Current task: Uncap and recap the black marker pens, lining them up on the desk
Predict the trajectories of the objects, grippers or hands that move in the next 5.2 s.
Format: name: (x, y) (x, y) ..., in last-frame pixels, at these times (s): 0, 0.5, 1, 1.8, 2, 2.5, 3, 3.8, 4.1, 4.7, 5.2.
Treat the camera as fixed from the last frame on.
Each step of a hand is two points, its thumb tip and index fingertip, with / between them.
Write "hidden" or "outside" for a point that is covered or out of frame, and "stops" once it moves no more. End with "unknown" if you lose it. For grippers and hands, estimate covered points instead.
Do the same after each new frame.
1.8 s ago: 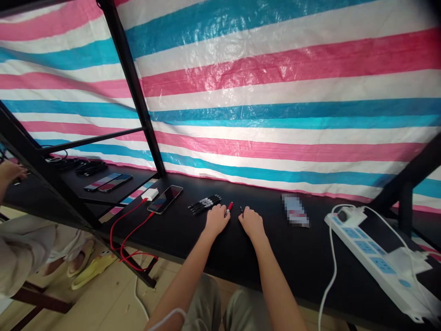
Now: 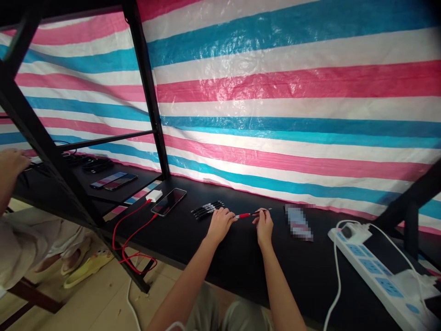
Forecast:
red marker pen: (239, 217) (229, 212) (220, 215) (216, 213) (217, 212) (215, 215) (217, 213) (239, 217) (240, 218) (233, 212) (235, 220)
thin pen refill: (261, 211) hidden hidden hidden hidden hidden hidden hidden hidden (262, 233) (251, 232)
left hand: (236, 218)/(235, 218) (228, 215)/(226, 215) (219, 216)/(217, 216) (213, 214)/(214, 210) (215, 213)/(215, 208) (229, 222)/(230, 221) (215, 215)/(214, 212) (237, 220)/(236, 219) (237, 220)/(237, 217) (235, 216)/(232, 215) (238, 220)/(231, 227)
right hand: (260, 211)/(256, 211) (253, 218)/(254, 212) (251, 226)/(246, 225) (250, 226)/(245, 226) (252, 225)/(247, 225) (251, 225)/(247, 225) (251, 226)/(246, 225) (250, 215)/(243, 216) (254, 214)/(250, 210) (270, 215)/(263, 216) (252, 218)/(253, 213)

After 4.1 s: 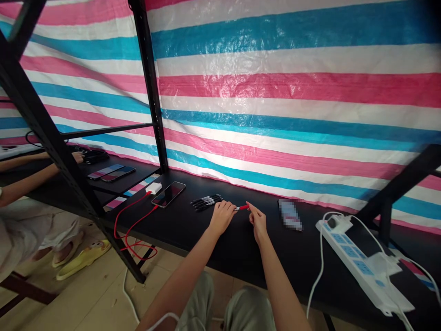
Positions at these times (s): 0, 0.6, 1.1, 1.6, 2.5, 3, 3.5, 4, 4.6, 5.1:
red marker pen: (238, 209) (232, 204) (233, 211) (234, 217) stops
black marker pen: (207, 206) (207, 206) (207, 206) (207, 206) (220, 207) (231, 207) (226, 203) (228, 215) (232, 219) (232, 218)
thin pen refill: hidden (259, 222) (249, 221) (236, 224) stops
thin pen refill: hidden hidden hidden hidden hidden hidden (257, 210) (245, 223) (237, 223) (237, 223)
left hand: (236, 211)/(236, 209) (234, 207)/(231, 207) (236, 212)/(229, 218) (235, 211)/(230, 215) (219, 206)/(220, 206) (230, 209)/(232, 206) (226, 206)/(226, 205) (231, 211)/(225, 215) stops
right hand: (252, 206)/(248, 202) (266, 206)/(259, 208) (249, 210)/(250, 205) (246, 213)/(244, 206) (243, 214)/(240, 209) (248, 208)/(243, 203) (272, 208)/(268, 208) (246, 210)/(245, 210) (240, 218)/(240, 211) (240, 217)/(239, 212)

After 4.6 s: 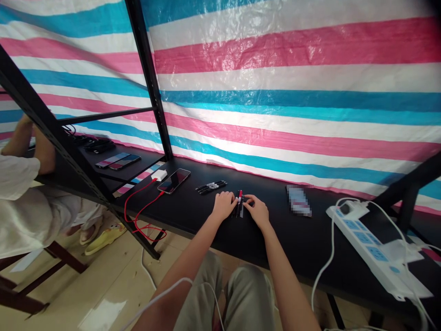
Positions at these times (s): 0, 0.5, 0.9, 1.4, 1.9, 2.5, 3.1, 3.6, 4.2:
black marker pen: (212, 188) (212, 188) (212, 188) (216, 189) (243, 193) (234, 191) (232, 195) (234, 202) (234, 202)
thin pen refill: hidden hidden hidden hidden hidden (260, 192) (255, 212) (245, 209) (245, 209)
left hand: (238, 199)/(234, 202) (238, 199)/(233, 201) (232, 195)/(230, 197) (219, 191)/(216, 188) (241, 196)/(244, 192) (235, 192)/(236, 188) (234, 194)/(228, 197) stops
right hand: (246, 203)/(245, 197) (246, 203)/(245, 198) (248, 201)/(246, 197) (250, 201)/(246, 197) (261, 191)/(253, 189) (276, 192)/(271, 192) (259, 193)/(255, 193) (246, 202)/(246, 195) (246, 203)/(245, 197)

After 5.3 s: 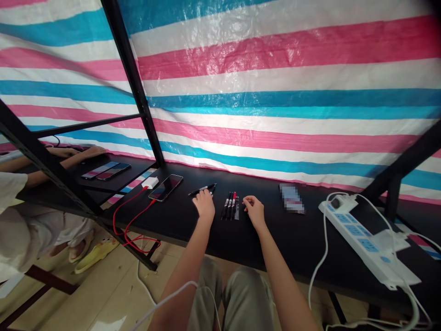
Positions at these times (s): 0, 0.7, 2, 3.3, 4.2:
black marker pen: (207, 192) (233, 195) (224, 203) stops
black marker pen: (202, 189) (202, 189) (202, 189) (207, 190) (235, 195)
left hand: (210, 196)/(208, 194) (233, 198)/(234, 195) (224, 200)/(221, 203) (207, 189)/(204, 190) (234, 197)/(234, 194)
right hand: (243, 199)/(244, 200) (249, 193)/(244, 189) (241, 204)/(241, 198) (244, 202)/(240, 198) (254, 193)/(251, 190)

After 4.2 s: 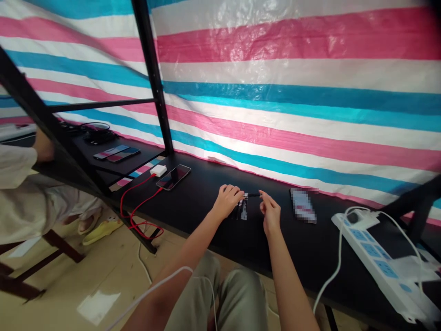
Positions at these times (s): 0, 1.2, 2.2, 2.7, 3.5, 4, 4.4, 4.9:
black marker pen: (245, 195) (227, 199) stops
left hand: (244, 197)/(244, 194) (230, 197)/(225, 201) (222, 191)/(221, 195) (223, 194)/(223, 198) (223, 194)/(223, 199) (226, 196)/(224, 199) (227, 199)/(224, 200) (226, 201)/(223, 200)
right hand: (267, 196)/(263, 192) (258, 197)/(260, 195) (260, 203)/(257, 199) (255, 204)/(251, 200) (262, 206)/(257, 202) (257, 204)/(257, 207) (252, 207)/(256, 208) (253, 208)/(256, 208)

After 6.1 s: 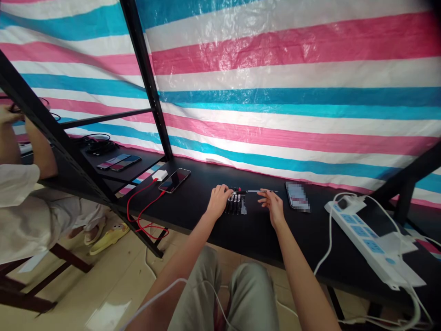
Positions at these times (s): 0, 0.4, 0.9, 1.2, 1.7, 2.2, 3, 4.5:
black marker pen: (234, 191) (234, 191) (236, 190) (222, 183) (210, 189) (207, 191) stops
thin pen refill: (246, 208) (246, 208) (246, 208) (246, 208) (246, 205) (243, 206) (253, 198) (257, 187)
left hand: (230, 195)/(233, 192) (231, 195)/(233, 193) (231, 195)/(233, 193) (221, 187)/(223, 184) (208, 190)/(207, 188) (222, 193)/(221, 192) (225, 198)/(224, 196) (229, 193)/(230, 194)
right hand: (268, 191)/(261, 190) (266, 192)/(260, 191) (254, 197)/(250, 193) (251, 200)/(248, 197) (248, 205)/(245, 203) (245, 207)/(243, 204) (257, 204)/(257, 205) (253, 184)/(248, 186)

